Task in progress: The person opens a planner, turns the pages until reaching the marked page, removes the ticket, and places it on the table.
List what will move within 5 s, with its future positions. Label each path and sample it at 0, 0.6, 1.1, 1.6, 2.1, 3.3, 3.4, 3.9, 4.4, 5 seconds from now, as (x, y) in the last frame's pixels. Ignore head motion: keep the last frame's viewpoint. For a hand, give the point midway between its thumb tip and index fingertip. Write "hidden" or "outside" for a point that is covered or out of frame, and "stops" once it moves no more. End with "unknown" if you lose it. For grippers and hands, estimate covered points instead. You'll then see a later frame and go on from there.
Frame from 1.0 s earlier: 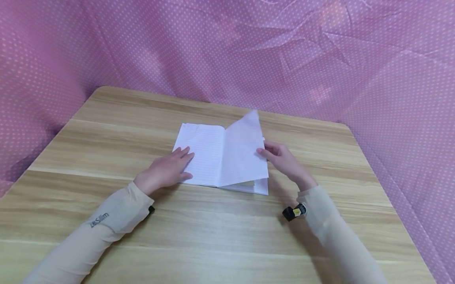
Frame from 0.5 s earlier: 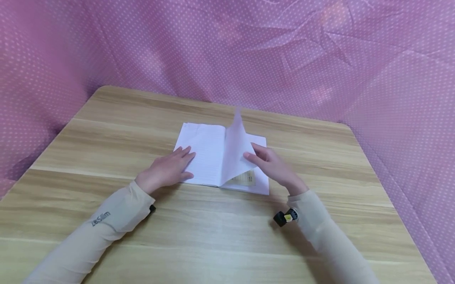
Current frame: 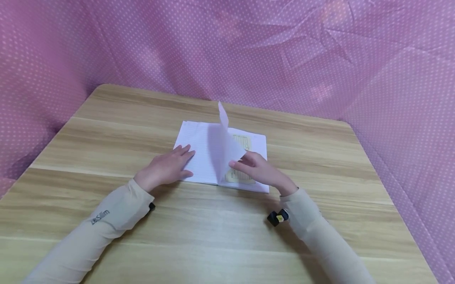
cream paper ticket: (240, 158) (240, 158) (240, 158) (240, 158) (240, 158) (239, 161) (238, 162) (245, 163) (268, 164) (288, 167)
left hand: (191, 162) (183, 162) (177, 139) (189, 161) unknown
right hand: (226, 161) (213, 166) (208, 174) (208, 177) (208, 177) (248, 150) (248, 151) (256, 151) (277, 154) (297, 158)

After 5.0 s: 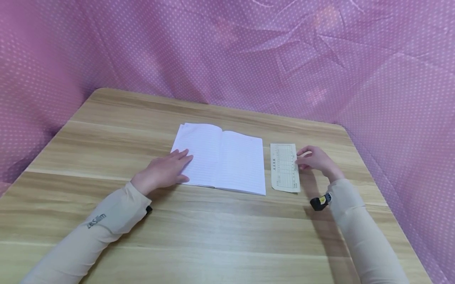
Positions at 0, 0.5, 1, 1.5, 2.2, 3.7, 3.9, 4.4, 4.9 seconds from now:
planner notebook with pale green cover: (219, 159) (219, 159) (219, 159) (219, 159) (219, 158) (221, 158) (224, 157) (237, 160) (241, 159)
right hand: (293, 159) (294, 158) (275, 162) (257, 179) (257, 179) (256, 176) (248, 165) (240, 132) (248, 137)

